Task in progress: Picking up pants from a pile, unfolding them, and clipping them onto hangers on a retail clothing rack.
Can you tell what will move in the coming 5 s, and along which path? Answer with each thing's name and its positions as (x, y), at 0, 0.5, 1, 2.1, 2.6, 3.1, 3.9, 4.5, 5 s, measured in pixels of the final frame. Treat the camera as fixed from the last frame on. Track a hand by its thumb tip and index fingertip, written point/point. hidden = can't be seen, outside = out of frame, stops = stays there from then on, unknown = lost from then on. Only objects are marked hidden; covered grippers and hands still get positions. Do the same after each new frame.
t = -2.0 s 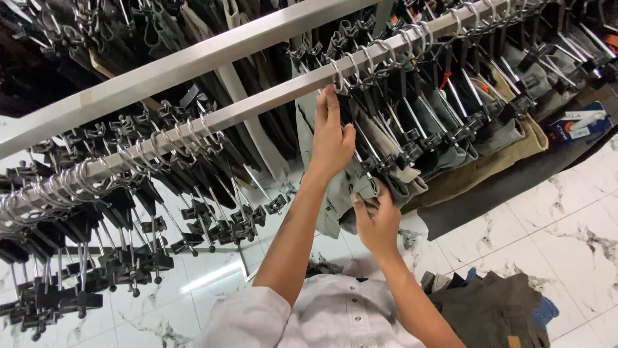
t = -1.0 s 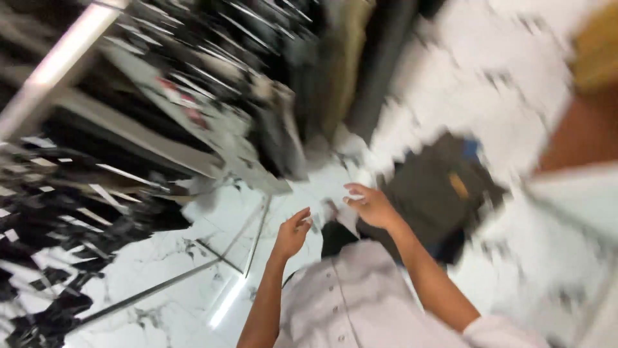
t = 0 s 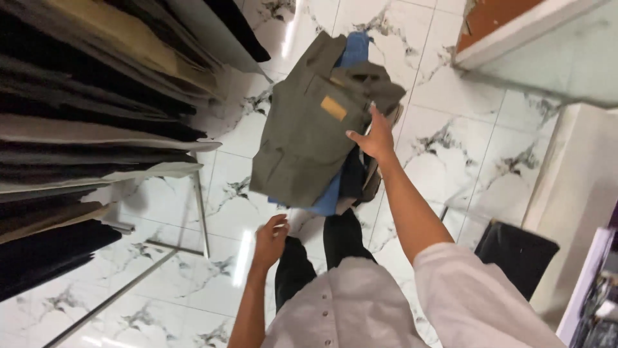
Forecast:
olive green pants with tan patch: (304, 130) (314, 134) (294, 174) outside outside outside outside outside (46, 330)
left hand: (285, 227)/(286, 216) (340, 174)/(321, 166) (279, 216)/(272, 188) outside outside outside outside outside outside
right hand: (348, 132)/(373, 107) (342, 146)/(350, 133) (330, 180)/(343, 137) unknown

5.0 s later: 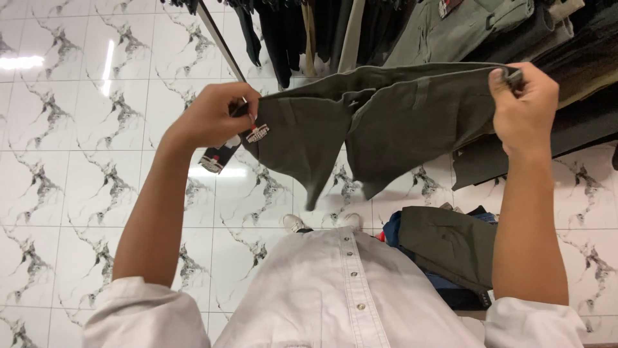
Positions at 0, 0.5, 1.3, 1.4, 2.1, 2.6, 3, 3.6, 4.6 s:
olive green pants with tan patch: (377, 121) (384, 130) (375, 125) (370, 122) (355, 108) (320, 125) (337, 147) (353, 128) (345, 145)
left hand: (246, 119)/(253, 120) (253, 131)/(259, 125) (242, 119)/(267, 118) (255, 114)/(264, 109) (293, 149)/(289, 105) (340, 139)/(324, 117) (329, 128)/(311, 90) (341, 101)/(335, 79) (295, 154)/(298, 143)
right hand: (493, 66)/(496, 85) (499, 59)/(504, 77) (468, 90)/(499, 107) (464, 90)/(493, 106) (396, 100)/(409, 99) (341, 197)/(338, 134) (387, 155)/(386, 128) (405, 125)/(426, 120) (427, 115)/(400, 112)

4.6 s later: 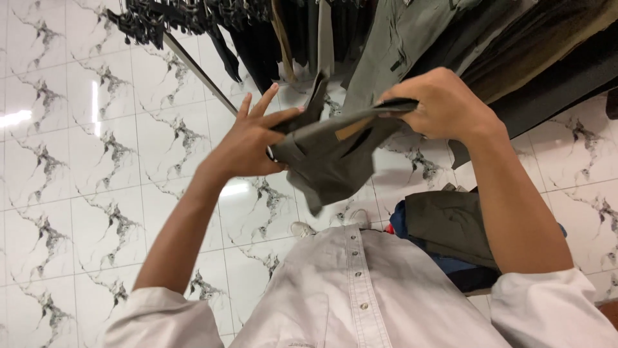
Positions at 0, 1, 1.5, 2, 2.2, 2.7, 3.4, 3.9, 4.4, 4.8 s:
olive green pants with tan patch: (333, 150) (332, 127) (341, 102) (337, 78) (340, 79) (354, 78) (345, 100) (347, 109) (346, 116) (326, 150)
black and metal clip hanger: hidden hidden outside outside outside outside outside outside (486, 39) (417, 109)
left hand: (286, 168)/(286, 157) (245, 114)/(254, 105) (310, 98)/(310, 99) (305, 90)/(325, 77) (322, 83)/(324, 76) (344, 70)/(347, 65) (344, 91)/(344, 86) (345, 95)/(348, 90) (352, 93)/(350, 95) (350, 112)/(352, 98)
right hand: (408, 106)/(381, 107) (436, 102)/(432, 90) outside outside outside outside outside/(399, 13) outside (480, 55)/(483, 45) (400, 112)/(418, 108)

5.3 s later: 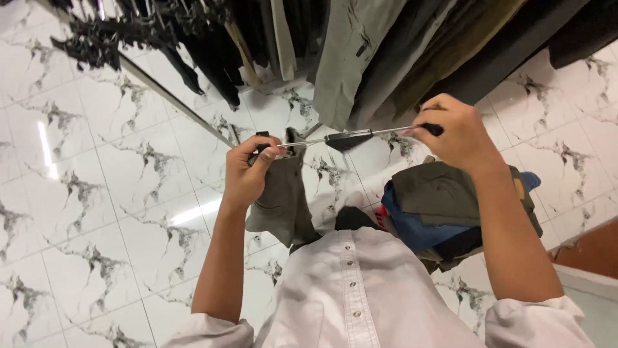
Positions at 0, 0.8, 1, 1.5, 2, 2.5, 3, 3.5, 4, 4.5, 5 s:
olive green pants with tan patch: (282, 195) (360, 211) (372, 203) (368, 210) (356, 208) (361, 205) (359, 206) (350, 211) (362, 184) (372, 192) (358, 196)
black and metal clip hanger: (348, 139) (423, 148) (431, 130) (445, 124) (427, 113) (426, 114) (418, 128) (396, 150) (373, 124) (397, 132) (401, 137)
left hand: (276, 145)/(283, 152) (370, 169)/(368, 160) (370, 162)/(356, 127) (380, 156)/(376, 129) (384, 140)/(386, 113) (382, 142)/(396, 110) (393, 145)/(380, 109) (390, 151)/(359, 139) (337, 150)/(337, 143) (362, 144)/(370, 140) (355, 154)/(359, 142)
right hand: (411, 129)/(414, 127) (403, 143)/(408, 136) (412, 126)/(428, 113) (420, 121)/(440, 108) (403, 119)/(426, 98) (395, 124)/(408, 103) (393, 126)/(377, 120) (393, 130)/(361, 152) (396, 123)/(367, 130) (407, 126)/(386, 115) (382, 133)/(365, 125)

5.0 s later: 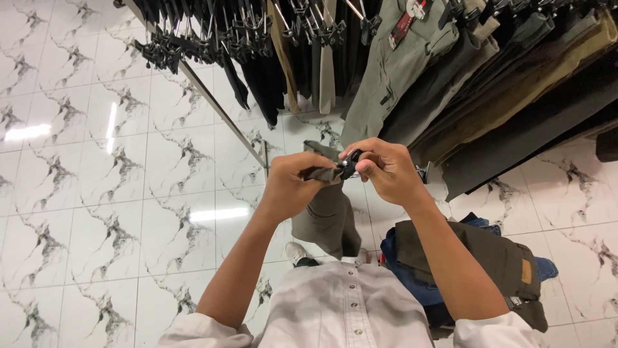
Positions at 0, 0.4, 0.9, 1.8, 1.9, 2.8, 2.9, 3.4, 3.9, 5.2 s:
olive green pants with tan patch: (325, 213) (315, 222) (319, 223) (335, 209) (335, 211) (320, 219) (320, 219) (310, 182) (330, 198) (385, 189)
black and metal clip hanger: (372, 169) (362, 172) (363, 177) (378, 177) (374, 178) (366, 184) (365, 184) (342, 161) (323, 148) (359, 124)
left hand: (333, 175)/(336, 165) (335, 174)/(332, 167) (330, 174)/(330, 168) (330, 184)/(324, 167) (330, 179)/(327, 168) (326, 180)/(322, 177) (328, 182)/(323, 178) (350, 190)/(353, 200) (308, 190)/(303, 177) (388, 179)/(375, 141)
right hand: (358, 163)/(350, 154) (348, 167)/(338, 158) (341, 183)/(327, 167) (339, 182)/(337, 168) (334, 184)/(336, 166) (337, 171)/(328, 173) (335, 175)/(329, 175) (343, 175)/(341, 185) (355, 200)/(347, 173) (414, 172)/(412, 156)

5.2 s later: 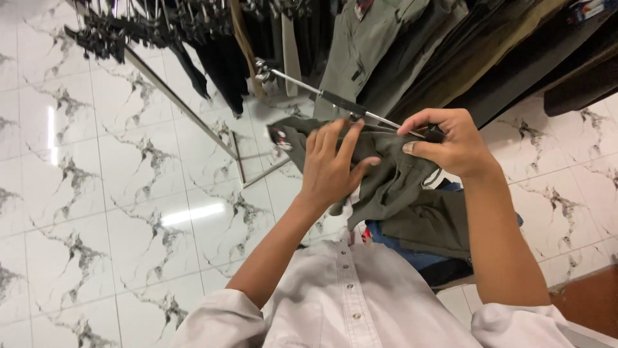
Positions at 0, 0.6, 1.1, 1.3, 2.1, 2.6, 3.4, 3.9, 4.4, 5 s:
olive green pants with tan patch: (377, 169) (382, 180) (360, 180) (359, 180) (361, 184) (364, 180) (369, 184) (354, 165) (354, 171) (361, 176)
black and metal clip hanger: (342, 104) (346, 104) (328, 117) (325, 119) (303, 125) (301, 136) (335, 140) (336, 135) (328, 164) (338, 135)
left hand: (378, 158)/(362, 120) (382, 157)/(375, 146) (364, 158)/(363, 152) (357, 163)/(357, 160) (373, 162)/(365, 154) (368, 160)/(363, 156) (369, 161)/(366, 148) (306, 141)/(296, 147) (323, 162)/(329, 161) (328, 137)/(326, 131)
right hand: (404, 148)/(400, 132) (411, 138)/(402, 129) (406, 155)/(406, 150) (402, 152)/(402, 147) (387, 163)/(388, 148) (390, 172)/(393, 138) (363, 151)/(381, 137) (418, 128)/(420, 118) (385, 150)/(396, 140) (397, 150)/(399, 138)

